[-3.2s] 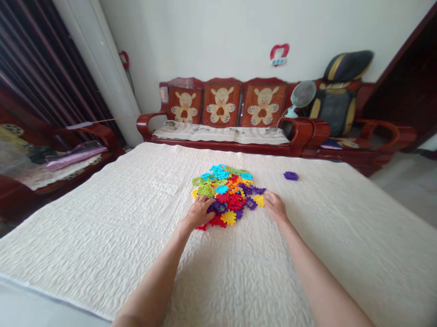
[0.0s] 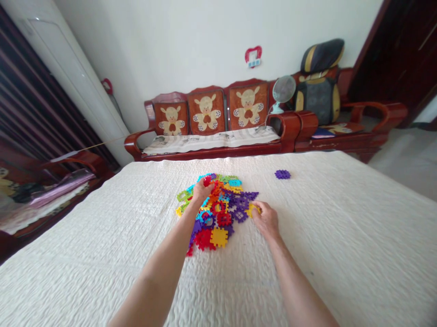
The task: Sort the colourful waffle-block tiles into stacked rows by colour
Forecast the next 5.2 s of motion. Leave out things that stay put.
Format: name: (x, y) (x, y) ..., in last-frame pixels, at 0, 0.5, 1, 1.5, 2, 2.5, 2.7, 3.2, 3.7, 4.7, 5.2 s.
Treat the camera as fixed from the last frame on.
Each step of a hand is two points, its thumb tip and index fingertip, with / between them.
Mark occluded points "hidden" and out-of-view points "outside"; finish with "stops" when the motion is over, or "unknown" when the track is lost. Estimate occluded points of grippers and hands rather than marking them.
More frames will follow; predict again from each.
purple triangle tile: (253, 195) (253, 195) (253, 195) (253, 195) (253, 195) (253, 195) (253, 195) (253, 195) (253, 196) (258, 200) (269, 195)
purple window tile: (212, 176) (212, 176) (212, 176) (214, 173) (237, 186) stops
red solid square tile: (208, 182) (200, 198) stops
left hand: (213, 185)/(211, 180) (193, 196)/(197, 194) (210, 178)/(210, 175) (212, 176)/(211, 177) (233, 204)/(230, 191) (224, 226)/(225, 209) (220, 215)/(219, 201) (236, 200)/(240, 191) (233, 199)/(234, 190) stops
right hand: (256, 208)/(251, 203) (255, 209)/(251, 204) (256, 208)/(252, 204) (256, 209)/(251, 204) (256, 208)/(251, 204) (256, 209)/(252, 204) (256, 209)/(252, 204) (256, 209)/(252, 204) (252, 197)/(247, 192) (255, 201)/(250, 197) (266, 200)/(262, 189)

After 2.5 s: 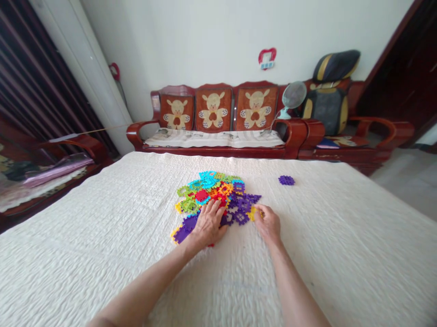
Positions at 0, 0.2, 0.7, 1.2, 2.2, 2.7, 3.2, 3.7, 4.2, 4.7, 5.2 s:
purple triangle tile: (255, 198) (255, 198) (255, 198) (253, 198) (258, 201) (269, 198) (273, 198) (270, 193) (289, 191) (288, 192) (289, 184)
purple triangle tile: hidden hidden hidden hidden hidden (266, 197) (270, 197) (276, 196) stops
left hand: (224, 226)/(227, 209) (221, 214)/(221, 200) (239, 201)/(243, 193) (235, 200)/(237, 190) stops
right hand: (258, 212)/(254, 206) (258, 212)/(254, 206) (258, 212)/(254, 206) (256, 199)/(251, 193) (257, 204)/(252, 199) (269, 204)/(265, 192) (281, 205)/(268, 195) (277, 193)/(271, 192) (293, 195)/(288, 186) (292, 195)/(288, 185) (294, 187)/(291, 178)

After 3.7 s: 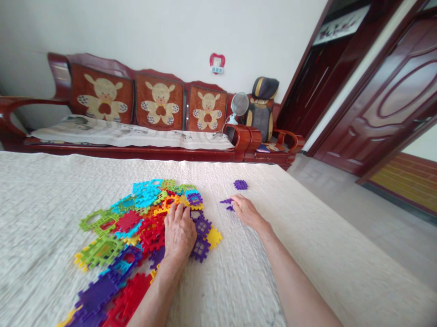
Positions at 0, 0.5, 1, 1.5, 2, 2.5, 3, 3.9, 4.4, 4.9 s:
purple triangle tile: (227, 201) (243, 196) (243, 196) (243, 188) (243, 187) hidden hidden hidden hidden hidden
purple triangle tile: (230, 208) (230, 208) (230, 208) (230, 208) (230, 208) (236, 207) (236, 200) (244, 188) stops
right hand: (235, 201)/(228, 200) (247, 200)/(243, 191) (247, 200)/(242, 190) (248, 191)/(244, 182) (247, 192)/(243, 182) (239, 205)/(235, 197) (241, 204)/(235, 204) (248, 193)/(241, 183) (249, 192)/(242, 183) (221, 199)/(213, 190)

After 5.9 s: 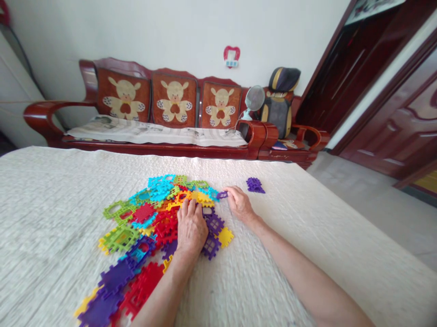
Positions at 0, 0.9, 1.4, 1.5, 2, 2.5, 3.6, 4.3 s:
purple window tile: (223, 194) (237, 201) (238, 200) (242, 193) (256, 186) (256, 186) hidden hidden
light blue square frame tile: (213, 194) (222, 202) stops
right hand: (230, 193)/(222, 191) (240, 200)/(236, 194) (239, 206)/(233, 193) (243, 200)/(238, 187) (259, 194)/(256, 181) (260, 194)/(257, 181) (233, 203)/(226, 198) (217, 224)/(219, 220)

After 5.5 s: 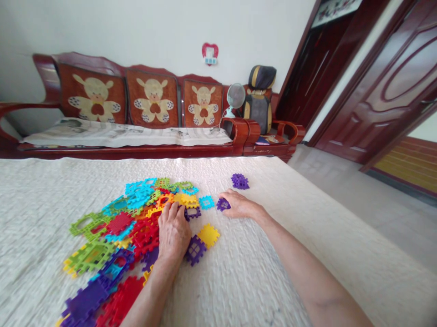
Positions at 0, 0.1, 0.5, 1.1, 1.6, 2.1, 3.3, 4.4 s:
purple window tile: (223, 204) (225, 205) (224, 201) (241, 183) (241, 184) (241, 185) hidden hidden
purple square frame tile: (193, 213) (193, 213) (193, 213) (193, 213) (193, 213) (193, 213) (223, 206) (239, 191)
right hand: (227, 213)/(219, 202) (231, 212)/(219, 203) (219, 205)/(226, 196) (239, 185)/(245, 174) (238, 186)/(245, 174) (198, 221)/(191, 214) (226, 208)/(226, 199) (234, 196)/(241, 182)

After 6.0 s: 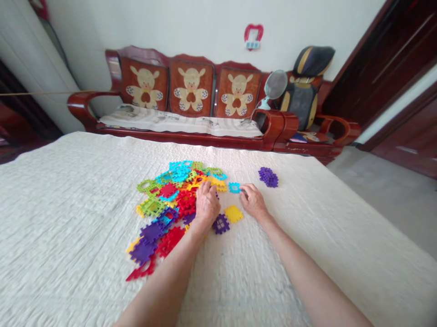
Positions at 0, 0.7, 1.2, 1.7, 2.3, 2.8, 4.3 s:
purple arch-cutout tile: (169, 216) (169, 216) (169, 216) (167, 214) (180, 201) (228, 187) (228, 187)
left hand: (212, 195)/(217, 187) (182, 182)/(186, 175) (164, 224)/(156, 212) (164, 223)/(156, 214) (181, 204)/(178, 205) (199, 190)/(199, 188) (193, 201)/(197, 194)
right hand: (241, 193)/(237, 189) (250, 197)/(245, 193) stops

